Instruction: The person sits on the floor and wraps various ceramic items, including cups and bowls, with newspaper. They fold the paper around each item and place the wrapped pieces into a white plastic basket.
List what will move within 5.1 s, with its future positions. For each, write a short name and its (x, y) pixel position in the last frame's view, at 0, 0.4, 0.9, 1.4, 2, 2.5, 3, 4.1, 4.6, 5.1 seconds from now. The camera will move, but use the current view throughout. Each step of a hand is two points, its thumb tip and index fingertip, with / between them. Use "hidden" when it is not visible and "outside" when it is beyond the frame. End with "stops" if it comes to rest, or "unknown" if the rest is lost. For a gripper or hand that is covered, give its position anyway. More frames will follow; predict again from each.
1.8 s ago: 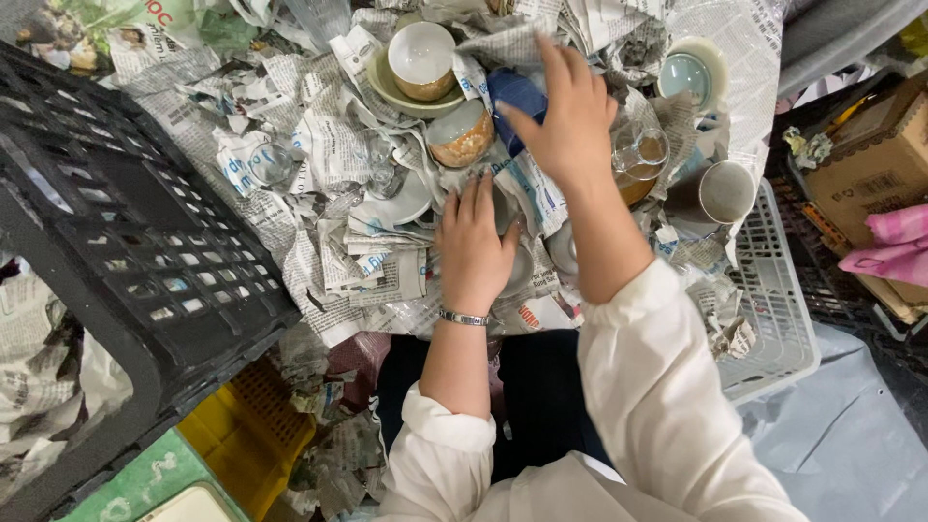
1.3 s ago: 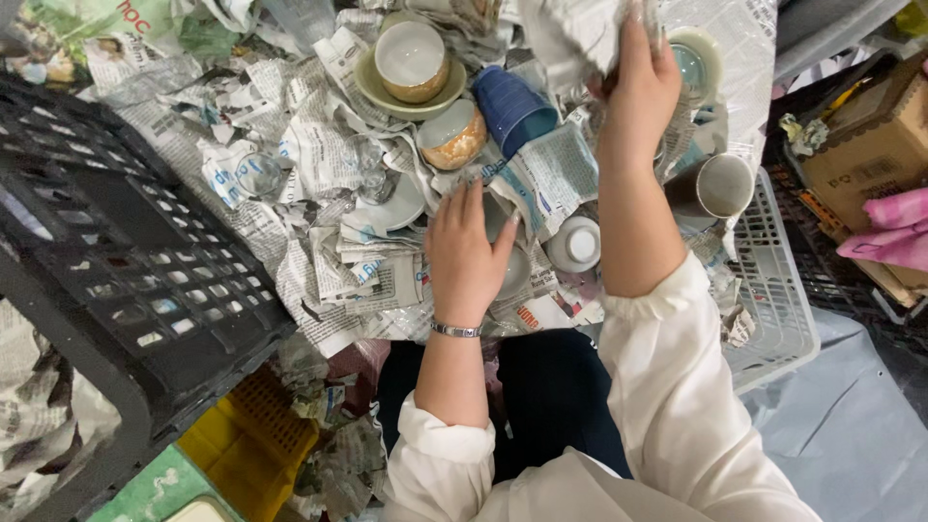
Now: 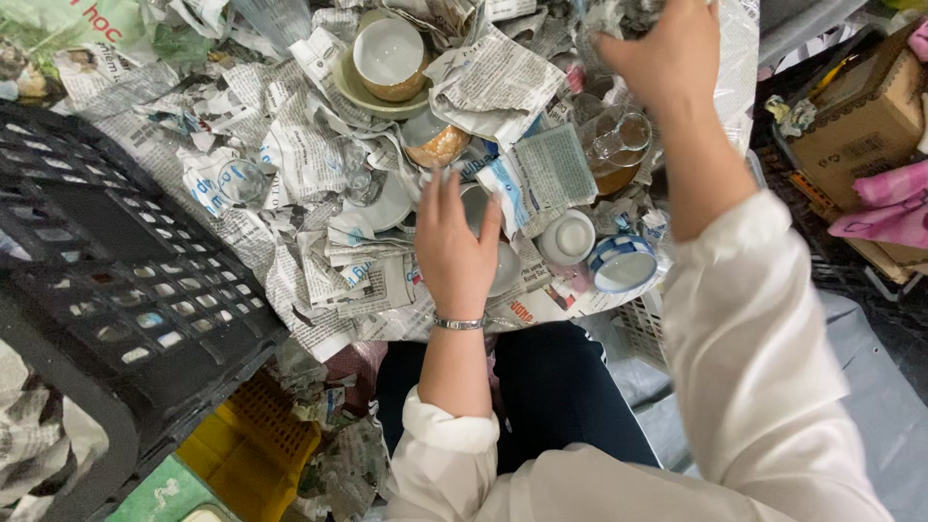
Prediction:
crumpled newspaper wrapping: (621, 26) (497, 143) (472, 202) (467, 213) (450, 236) (449, 225) (411, 244) (453, 213) (409, 208) (400, 187)
cream cup with blue pattern: hidden hidden hidden hidden hidden hidden hidden hidden (515, 157) (626, 5)
left hand: (497, 197)/(453, 173) (446, 240)/(437, 163) (426, 272)/(410, 204) (422, 263)/(404, 208) (378, 245)/(414, 203) (381, 242)/(413, 201) (364, 258)/(394, 220) (391, 250)/(392, 237) (345, 253)/(361, 235) (330, 241)/(355, 219)
right hand: (603, 44)/outside (480, 235)/(571, 141) (480, 251)/(514, 169) (495, 240)/(494, 182) (482, 258)/(461, 217) (507, 246)/(473, 186) (473, 256)/(451, 223) (517, 260)/(478, 227) (553, 169)/(557, 121) outside

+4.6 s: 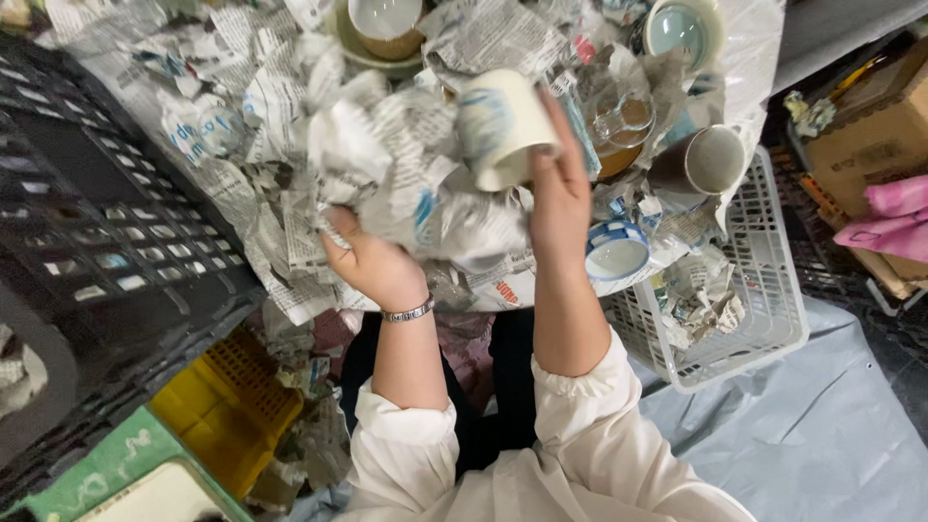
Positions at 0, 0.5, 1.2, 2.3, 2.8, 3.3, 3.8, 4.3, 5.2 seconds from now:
crumpled newspaper wrapping: (399, 174) (391, 151) (401, 159) (532, 370) (565, 426) (589, 476) (613, 443) (798, 479) (574, 429)
cream cup with blue pattern: (506, 129) outside (613, 30) hidden hidden hidden hidden hidden hidden
left hand: (332, 213)/(350, 199) (318, 200)/(346, 181) (359, 197)/(333, 176) (535, 360)/(544, 356) (578, 425)/(580, 418) outside (595, 497)/(597, 467) (603, 490)/(576, 446) (535, 495)/(536, 461)
right hand: (542, 143)/(551, 95) outside (627, 3)/outside (594, 445)/(630, 421) (577, 516)/(593, 452) (596, 462)/(595, 420) (705, 434)/(684, 405) (801, 462)/(768, 428) (610, 394)/(604, 374)

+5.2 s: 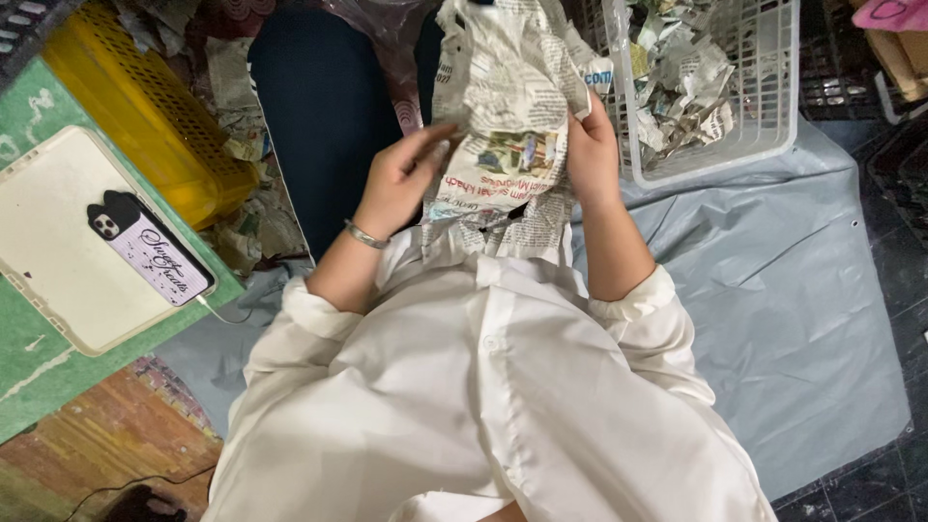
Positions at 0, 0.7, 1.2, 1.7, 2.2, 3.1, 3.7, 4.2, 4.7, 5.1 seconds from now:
crumpled newspaper wrapping: (508, 123) (508, 136) (520, 124) (506, 133) (508, 114) (516, 129) (493, 144) (495, 175) stops
left hand: (439, 156)/(454, 137) (459, 174)/(473, 171) (507, 189)/(509, 139) (535, 213)/(547, 137) (513, 188)/(508, 116) (537, 206)/(552, 138) (515, 188)/(520, 140) (443, 145)/(454, 107) (466, 165)/(457, 130) (455, 166)/(445, 116)
right hand: (562, 109)/(561, 85) (589, 126)/(577, 114) (542, 175)/(578, 132) (563, 118)/(569, 94) (566, 109)/(574, 92) (593, 88)/(586, 77) (575, 210)/(544, 189) (561, 229)/(515, 217) (545, 255)/(515, 220) (541, 229)/(522, 215)

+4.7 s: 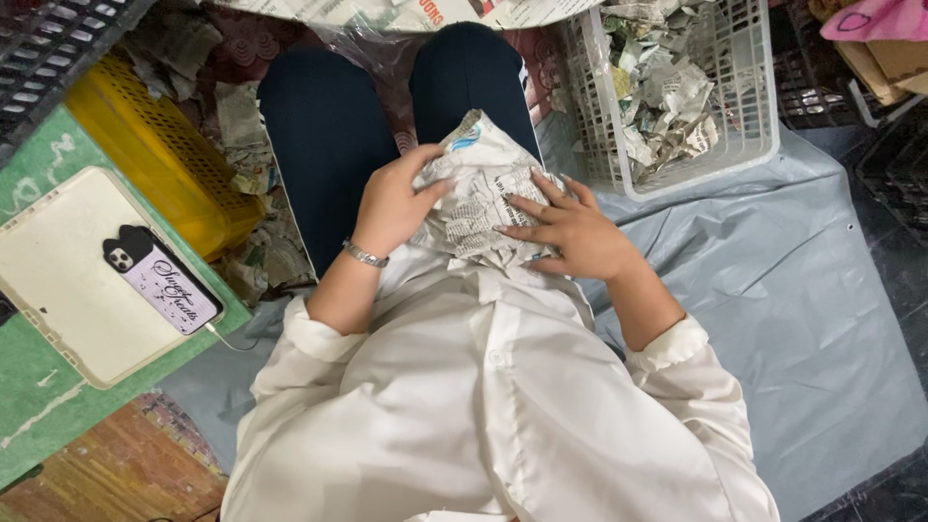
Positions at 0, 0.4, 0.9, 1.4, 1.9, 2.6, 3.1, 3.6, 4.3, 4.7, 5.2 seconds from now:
crumpled newspaper wrapping: (483, 191) (483, 186) (485, 185) (487, 183) (486, 187) (495, 183) (496, 185) (500, 193) (491, 165) (469, 159) (498, 142)
left hand: (453, 183)/(444, 150) (441, 185)/(428, 138) (514, 190)/(512, 136) (510, 215)/(484, 132) (502, 223)/(455, 131) (500, 223)/(453, 129) (500, 222)/(450, 127) (498, 237)/(477, 142) (469, 185)/(424, 114) (457, 183)/(446, 124) (455, 180)/(412, 111)
right hand: (538, 266)/(507, 233) (532, 240)/(514, 228) (532, 257)/(503, 227) (518, 185)/(510, 146) (494, 159)/(485, 119) (524, 148)/(523, 108) (519, 146)/(530, 98) (528, 175)/(545, 141) (548, 164)/(544, 144) (529, 177)/(541, 138) (541, 148)/(529, 142)

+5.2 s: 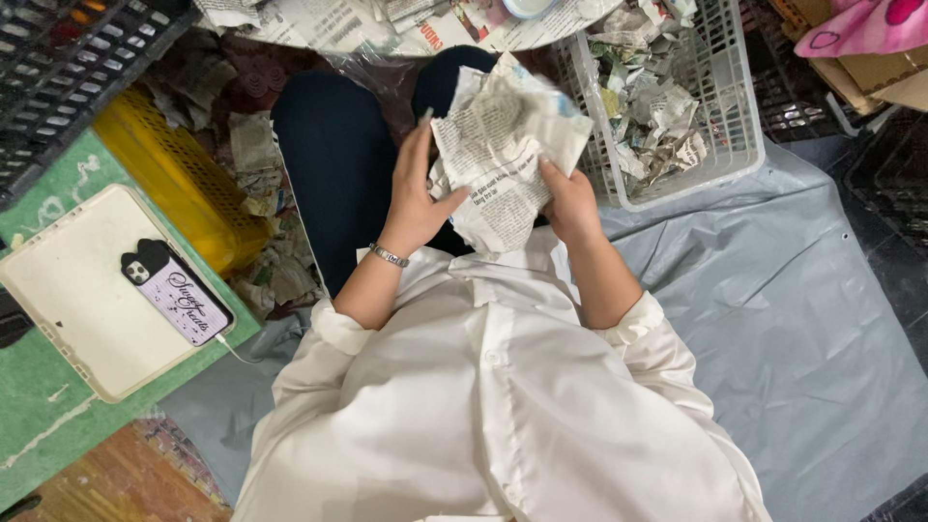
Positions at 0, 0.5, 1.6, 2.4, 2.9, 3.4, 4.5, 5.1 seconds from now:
crumpled newspaper wrapping: (505, 152) (508, 140) (506, 170) (508, 224) (497, 196) (498, 194) (488, 164) (485, 156)
left hand: (465, 186)/(427, 120) (496, 224)/(500, 156) (491, 180)/(433, 85) (481, 201)/(487, 181) (444, 200)/(481, 189) (454, 212)/(489, 195) (458, 180)/(461, 176) (511, 198)/(501, 145)
right hand: (545, 160)/(533, 156) (540, 151)/(534, 141) (541, 175)/(540, 151) (534, 198)/(536, 183) (533, 219)/(533, 207) (529, 228)/(522, 211) (534, 165)/(538, 157) (521, 164)/(530, 141)

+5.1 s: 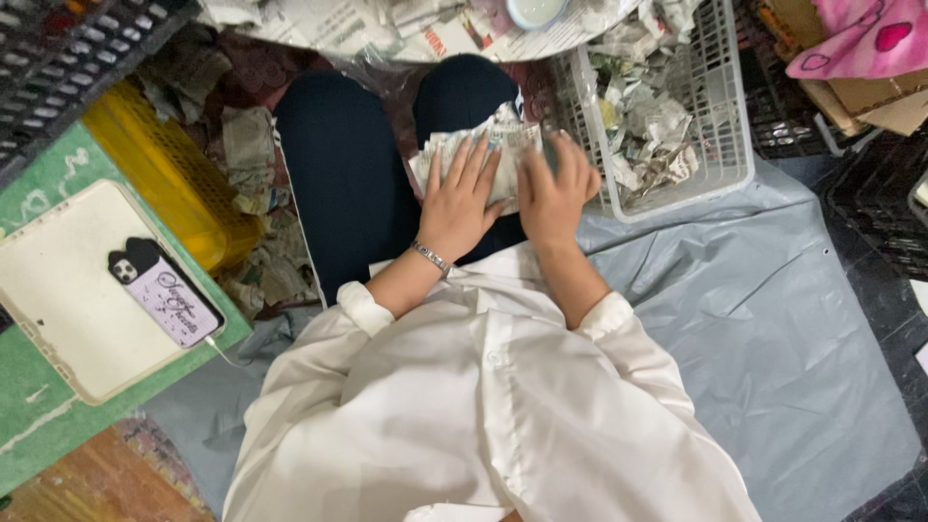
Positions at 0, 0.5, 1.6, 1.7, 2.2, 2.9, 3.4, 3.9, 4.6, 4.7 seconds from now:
crumpled newspaper wrapping: (481, 162) (489, 164) (511, 162) (546, 129) (506, 164) (495, 169) (497, 174) stops
left hand: (506, 203)/(498, 151) (501, 209)/(483, 146) (501, 202)/(439, 129) (501, 201)/(438, 130) (482, 219)/(489, 172) (478, 178)/(461, 163) (489, 192)/(494, 165) (506, 198)/(505, 151) (508, 201)/(460, 134) (504, 195)/(446, 132)
right hand: (516, 170)/(525, 148) (505, 194)/(504, 153) (557, 169)/(563, 147) (596, 156)/(606, 136) (530, 224)/(501, 201) (522, 188)/(549, 163) (517, 172)/(534, 187) (515, 199)/(536, 200) (526, 185)/(531, 196) (527, 184)/(531, 196)

